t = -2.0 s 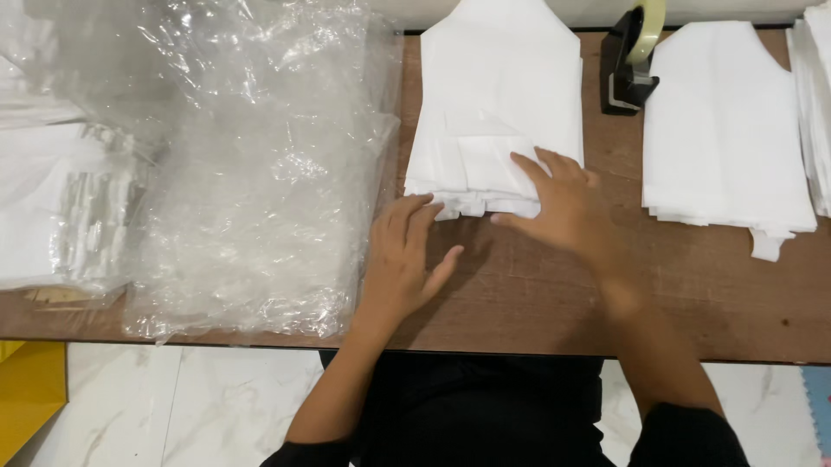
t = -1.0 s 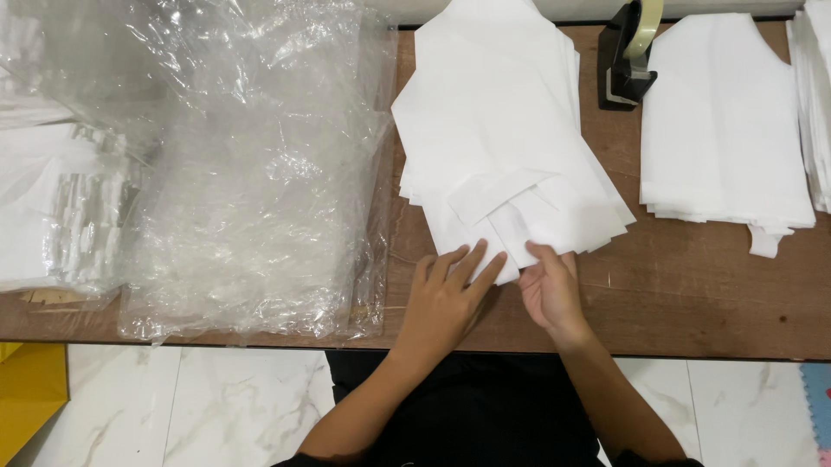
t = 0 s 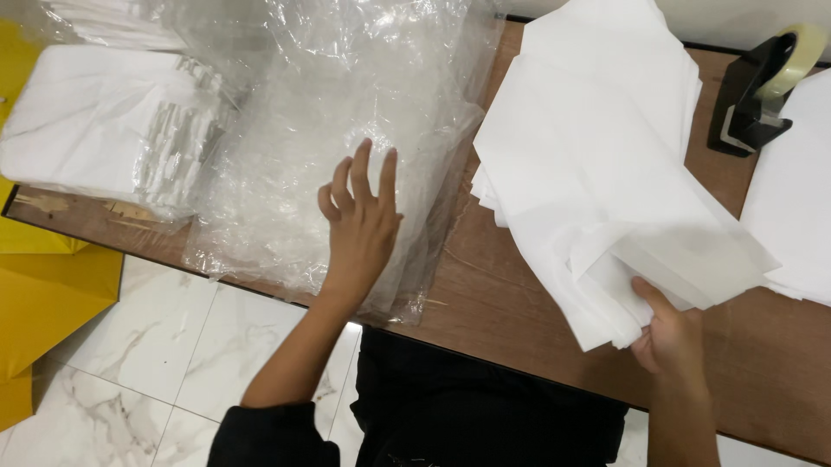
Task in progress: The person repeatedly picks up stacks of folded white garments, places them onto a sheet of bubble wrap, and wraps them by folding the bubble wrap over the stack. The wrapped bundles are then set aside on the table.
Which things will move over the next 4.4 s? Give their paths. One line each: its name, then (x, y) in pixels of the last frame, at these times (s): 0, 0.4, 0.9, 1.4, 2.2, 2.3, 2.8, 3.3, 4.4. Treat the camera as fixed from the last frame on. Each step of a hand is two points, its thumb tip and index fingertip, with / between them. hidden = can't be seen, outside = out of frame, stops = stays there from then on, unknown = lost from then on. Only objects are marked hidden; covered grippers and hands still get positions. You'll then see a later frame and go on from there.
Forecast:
bunch of white fabric bags: (604, 201) (610, 207) (618, 236) (558, 259) (509, 251) (509, 246) (501, 239) (479, 250) (453, 246)
clear plastic bag: (344, 136) (355, 126) (350, 87) (359, 86) (346, 81) (351, 82) (358, 91) (367, 95) (380, 85)
left hand: (389, 213)/(393, 157) (358, 159)/(371, 131) (355, 114)/(338, 98) (354, 102)/(371, 106) (313, 149)/(380, 101) (335, 156)/(394, 106) (391, 202)/(446, 137) (432, 184)/(404, 154) (398, 106)/(427, 104)
right hand: (636, 278)/(649, 260) (647, 282)/(659, 255) (678, 309)/(686, 290) (637, 320)/(655, 292) (562, 328)/(564, 326) (563, 324)/(561, 313) (551, 317)/(552, 289) (517, 315)/(523, 288) (505, 311)/(499, 276)

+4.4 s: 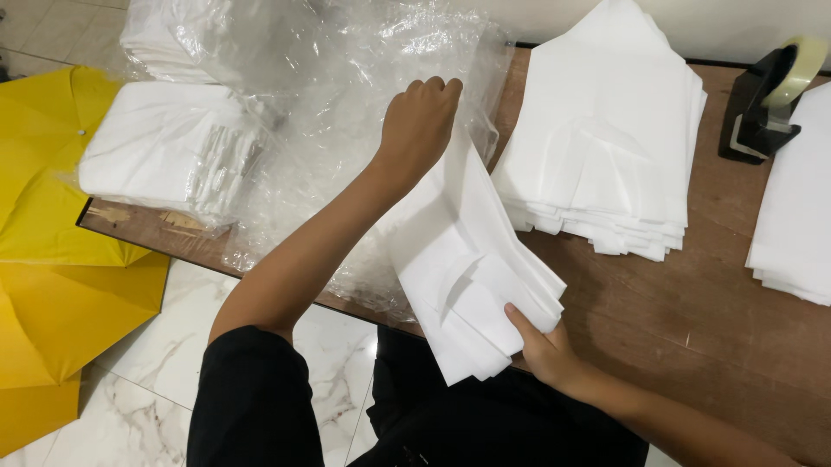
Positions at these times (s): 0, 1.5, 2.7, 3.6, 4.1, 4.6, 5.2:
bunch of white fabric bags: (461, 246) (446, 184) (425, 172) (385, 160) (401, 155) (404, 159) (400, 147)
clear plastic bag: (396, 104) (400, 121) (387, 135) (383, 135) (400, 138) (386, 149) (387, 148)
left hand: (411, 121)/(436, 118) (481, 198)/(496, 187) (345, 191)/(273, 161) (441, 229)/(419, 205) (477, 286)/(464, 270) (419, 285)/(385, 225) (388, 281)/(409, 254)
right hand: (509, 306)/(505, 276) (495, 268)/(495, 247) (464, 233)/(471, 210) (436, 220)/(447, 200) (438, 220)/(452, 196) (437, 219)/(457, 204) (425, 201)/(477, 214)

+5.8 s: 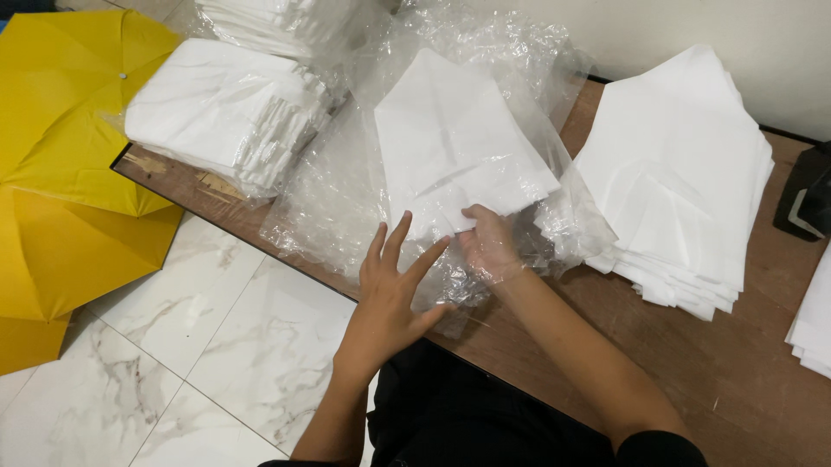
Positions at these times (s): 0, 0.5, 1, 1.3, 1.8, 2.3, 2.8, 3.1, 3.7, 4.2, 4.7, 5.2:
bunch of white fabric bags: (454, 145) (452, 130) (455, 123) (452, 121) (460, 132) (448, 128) stops
bunch of white fabric bags: (675, 179) (675, 179) (675, 179) (675, 179) (675, 179) (675, 179) (675, 179) (675, 179) (681, 188) (638, 206) (617, 229) (592, 228)
clear plastic bag: (461, 153) (462, 150) (464, 148) (459, 148) (476, 151) (465, 147) (461, 134) stops
left hand: (452, 308)/(448, 240) (476, 280)/(459, 225) (475, 289)/(474, 208) (473, 285)/(469, 209) (474, 280)/(475, 203) (470, 263)/(462, 219) (464, 252)/(453, 208) (468, 249)/(445, 228) (574, 223)/(593, 264) (593, 286)/(605, 225) (525, 301)/(549, 238) (571, 283)/(555, 211)
right hand: (458, 208)/(481, 202) (454, 194)/(465, 191) (466, 176)/(461, 180) (461, 189)/(458, 188) (464, 201)/(464, 199) (488, 254)/(488, 222) (638, 232)/(650, 194) (599, 275)/(627, 222) (669, 288)/(634, 248) (672, 267)/(691, 255) (673, 260)/(728, 199) (644, 246)/(687, 182)

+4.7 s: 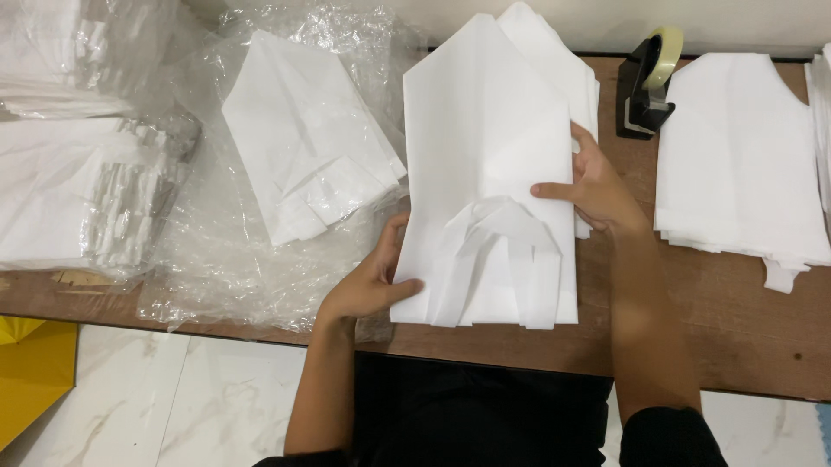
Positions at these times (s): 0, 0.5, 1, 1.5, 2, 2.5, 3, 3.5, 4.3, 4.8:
bunch of white fabric bags: (488, 182) (466, 189) (481, 220) (491, 240) (483, 292) (458, 290) (426, 280) (418, 269) (384, 257) (374, 236)
left hand: (419, 281)/(420, 214) (449, 249)/(419, 186) (465, 222)/(458, 177) (379, 256)/(341, 214) (303, 246)/(318, 222) (318, 208)/(305, 213) (348, 240)/(347, 227) (402, 316)/(374, 265) (327, 281)/(323, 248) (432, 386)/(408, 279)
right hand: (532, 196)/(559, 126) (498, 193)/(515, 124) (457, 213)/(466, 136) (490, 214)/(474, 147) (474, 274)/(434, 232) (438, 270)/(421, 220) (391, 254)/(389, 196) (384, 246)/(405, 210) (402, 249)/(383, 209) (413, 215)/(408, 174)

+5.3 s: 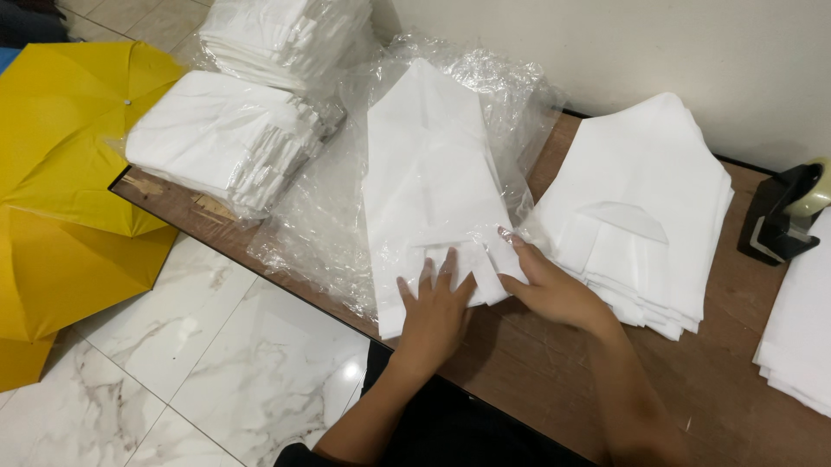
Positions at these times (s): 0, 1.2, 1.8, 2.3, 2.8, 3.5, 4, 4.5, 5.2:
bunch of white fabric bags: (435, 208) (432, 175) (426, 160) (425, 150) (426, 147) (424, 144) (424, 145) (425, 155) (425, 155)
left hand: (469, 311)/(476, 277) (451, 281)/(440, 239) (454, 294)/(427, 250) (452, 299)/(437, 263) (456, 267)/(431, 246) (458, 251)/(415, 235) (453, 263)/(423, 222) (453, 271)/(440, 238) (583, 281)/(560, 235)
right hand: (493, 276)/(507, 229) (483, 279)/(455, 255) (449, 249)/(441, 218) (451, 234)/(443, 213) (460, 230)/(456, 195) (465, 227)/(482, 191) (454, 219)/(470, 202) (483, 306)/(467, 287) (610, 266)/(616, 244)

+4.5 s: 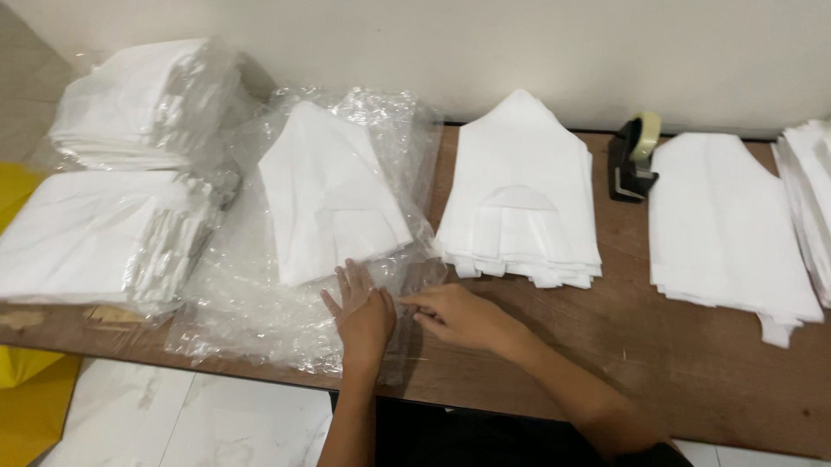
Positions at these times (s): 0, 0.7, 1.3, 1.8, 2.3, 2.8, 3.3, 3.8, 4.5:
bunch of white fabric bags: (522, 188) (522, 188) (527, 196) (519, 197) (509, 204) (493, 206) (480, 210) (496, 186) (499, 198)
left hand: (383, 294)/(362, 268) (493, 263)/(463, 230) (487, 258)/(493, 228) (486, 253)/(471, 227) (492, 240)/(459, 205) (495, 228)/(462, 203) (516, 245)/(440, 197) (529, 249)/(448, 179) (496, 221)/(454, 183)
right hand: (417, 316)/(398, 305) (511, 243)/(510, 222) (505, 280)/(526, 218) (524, 246)/(515, 217) (480, 281)/(477, 258) (480, 294)/(485, 249) (524, 228)/(514, 198) (558, 169)/(513, 155) (511, 213)/(522, 170)

